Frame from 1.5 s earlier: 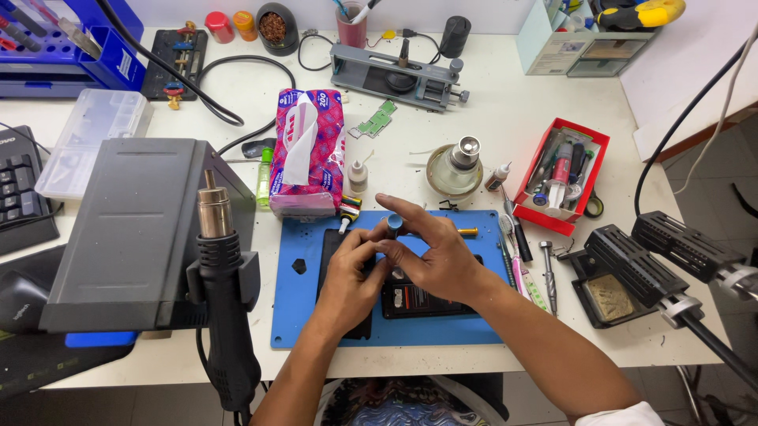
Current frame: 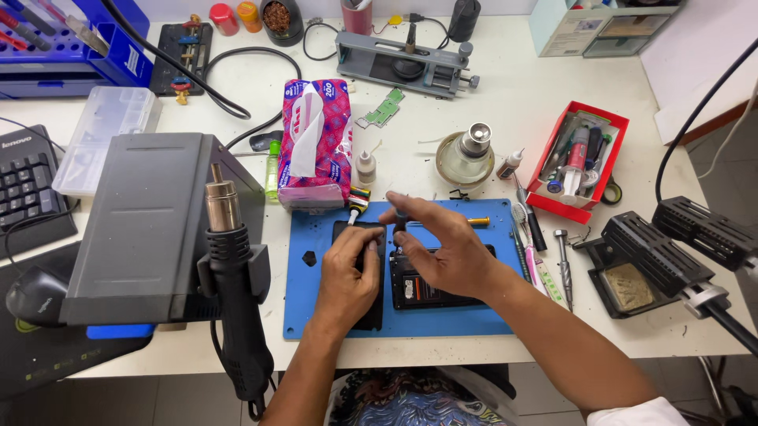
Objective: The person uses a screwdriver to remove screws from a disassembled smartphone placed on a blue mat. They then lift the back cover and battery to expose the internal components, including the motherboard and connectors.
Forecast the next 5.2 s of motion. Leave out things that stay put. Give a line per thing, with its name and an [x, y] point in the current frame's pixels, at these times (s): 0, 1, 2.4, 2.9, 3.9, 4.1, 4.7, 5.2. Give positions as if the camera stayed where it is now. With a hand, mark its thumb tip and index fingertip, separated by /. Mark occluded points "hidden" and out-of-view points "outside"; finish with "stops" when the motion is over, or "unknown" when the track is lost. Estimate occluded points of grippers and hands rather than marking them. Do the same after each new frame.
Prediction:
dark precision screwdriver with blue cap: [399, 227] [398, 229] [397, 224] [410, 216] [400, 225] [401, 223] [421, 210] [408, 204]
left hand: [369, 239]/[385, 231] [374, 240]/[388, 231] [380, 241]/[392, 234] [377, 241]/[391, 233] [382, 244]/[392, 234] [382, 243]/[393, 236] [391, 256]/[396, 249] [368, 248]/[387, 231]
right hand: [398, 236]/[386, 194] [395, 240]/[385, 192] [396, 245]/[391, 185] [408, 229]/[414, 170] [401, 234]/[405, 181] [401, 236]/[398, 186] [428, 208]/[432, 163] [400, 199]/[406, 160]

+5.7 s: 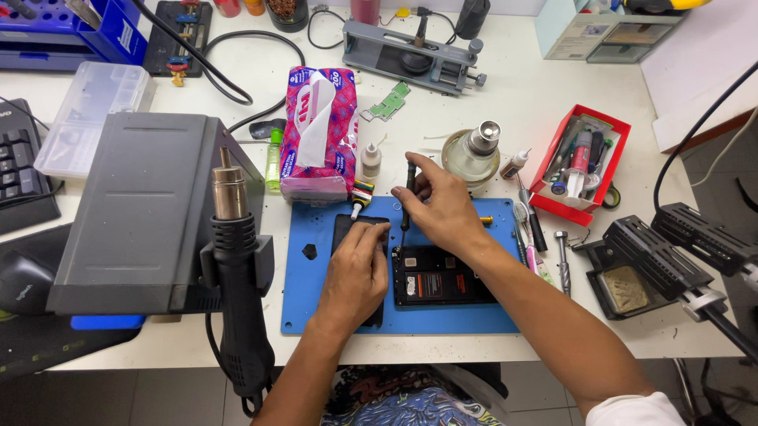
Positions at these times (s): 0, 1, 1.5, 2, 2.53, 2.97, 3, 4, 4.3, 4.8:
dark precision screwdriver with blue cap: [407, 201] [419, 209] [410, 231] [405, 246] stops
left hand: [374, 243]/[392, 226] [376, 240]/[394, 226] [378, 237]/[394, 224] [410, 261]/[416, 242] [409, 259]/[406, 245] [407, 251]/[401, 259] [408, 251]/[402, 259] [400, 252]/[405, 253] [400, 253]/[408, 238] [399, 253]/[408, 248]
right hand: [397, 188]/[408, 157] [416, 206]/[425, 163] [400, 241]/[398, 213] [417, 249]/[396, 234] [409, 246]/[399, 211] [404, 254]/[408, 209] [405, 252]/[406, 213] [413, 254]/[419, 208] stops

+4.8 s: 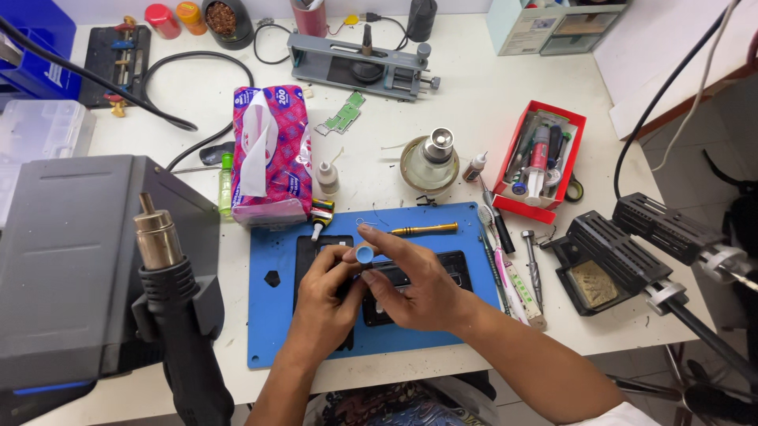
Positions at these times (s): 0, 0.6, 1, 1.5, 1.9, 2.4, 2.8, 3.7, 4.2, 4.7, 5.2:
dark precision screwdriver with blue cap: [362, 263] [368, 271] [356, 271] [370, 256] [364, 262] [371, 266] [373, 250] [399, 228] [382, 245] [372, 253] [359, 272]
left hand: [361, 274]/[370, 268] [364, 277]/[369, 267] [367, 273]/[362, 279] [348, 276]/[367, 262] [333, 271]/[356, 259] [340, 268]/[358, 260] [339, 267]/[358, 260] [361, 268]/[364, 269] [339, 256]/[348, 260] stops
right hand: [370, 275]/[366, 233] [354, 283]/[352, 243] [359, 281]/[366, 226] [373, 263]/[360, 226] [362, 270]/[350, 243] [358, 274]/[349, 247] [372, 262]/[364, 220] [405, 222]/[403, 192] [371, 254]/[370, 221] [363, 270]/[362, 232] [347, 286]/[345, 259]

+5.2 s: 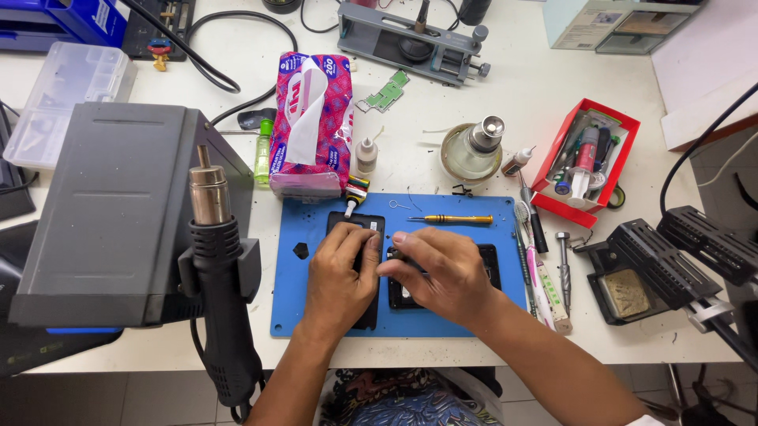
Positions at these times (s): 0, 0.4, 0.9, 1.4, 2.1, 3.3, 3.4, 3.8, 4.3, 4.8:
dark precision screwdriver with blue cap: [399, 252] [394, 250] [395, 253] [401, 256] [399, 247] [401, 246] [398, 244] [392, 246] [401, 244] [407, 218]
left hand: [374, 236]/[379, 238] [375, 239]/[384, 239] [401, 262]/[409, 256] [399, 268]/[403, 269] [404, 262]/[389, 272] [401, 263]/[400, 267] [398, 264]/[396, 273] [396, 258]/[383, 272] [406, 266]/[395, 269] [363, 239]/[379, 234]
right hand: [384, 265]/[388, 237] [397, 258]/[387, 246] [400, 260]/[386, 239] [409, 253]/[381, 241] [388, 264]/[380, 214] [389, 261]/[381, 227] [389, 260]/[385, 215] [390, 263]/[386, 219] [390, 257]/[388, 242] [392, 226]/[397, 196]

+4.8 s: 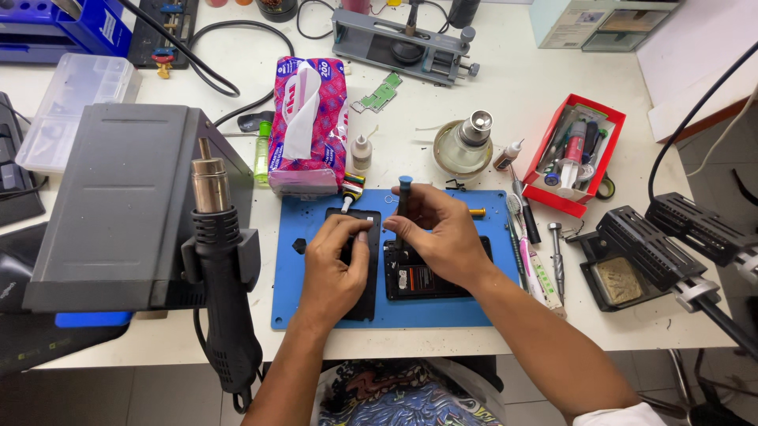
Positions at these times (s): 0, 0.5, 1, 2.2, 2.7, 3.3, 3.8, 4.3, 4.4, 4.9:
dark precision screwdriver with blue cap: [402, 211] [390, 207] [398, 206] [415, 213] [408, 223] [409, 225] [395, 244] [398, 236] [393, 242] [414, 232]
right hand: [387, 218]/[391, 190] [371, 212]/[394, 173] [378, 203]/[405, 169] [403, 212]/[431, 162] [396, 227]/[418, 180] [399, 230]/[419, 184] [390, 252]/[388, 226] [398, 247]/[397, 208] [388, 253]/[387, 212] [411, 242]/[412, 191]

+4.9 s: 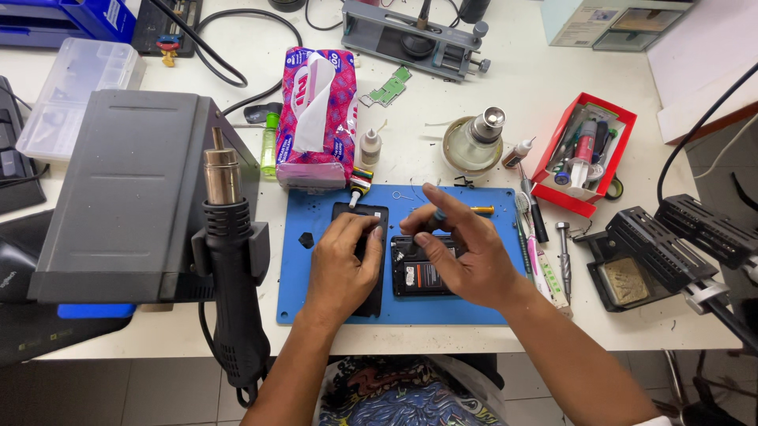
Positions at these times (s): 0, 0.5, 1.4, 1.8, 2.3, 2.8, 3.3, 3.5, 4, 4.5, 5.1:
dark precision screwdriver with blue cap: [425, 228] [470, 244] [431, 261] [439, 255] [451, 234] [458, 218] [438, 244] [435, 246] [412, 253] [399, 247] [403, 243]
left hand: [377, 226]/[380, 222] [376, 227]/[379, 222] [366, 224]/[377, 215] [366, 223]/[377, 214] [383, 232]/[386, 211] [405, 253]/[409, 244] [385, 232]/[394, 220] [387, 232]/[394, 221] [393, 267]/[414, 255] [394, 265]/[403, 261] [405, 264]/[405, 267]
right hand: [422, 238]/[425, 186] [467, 249]/[464, 230] [434, 265]/[427, 260] [441, 261]/[433, 254] [457, 244]/[457, 233] [457, 222]/[482, 168] [426, 252]/[433, 205] [424, 252]/[429, 206] [396, 261]/[385, 225] [399, 252]/[376, 227] [397, 252]/[398, 204]

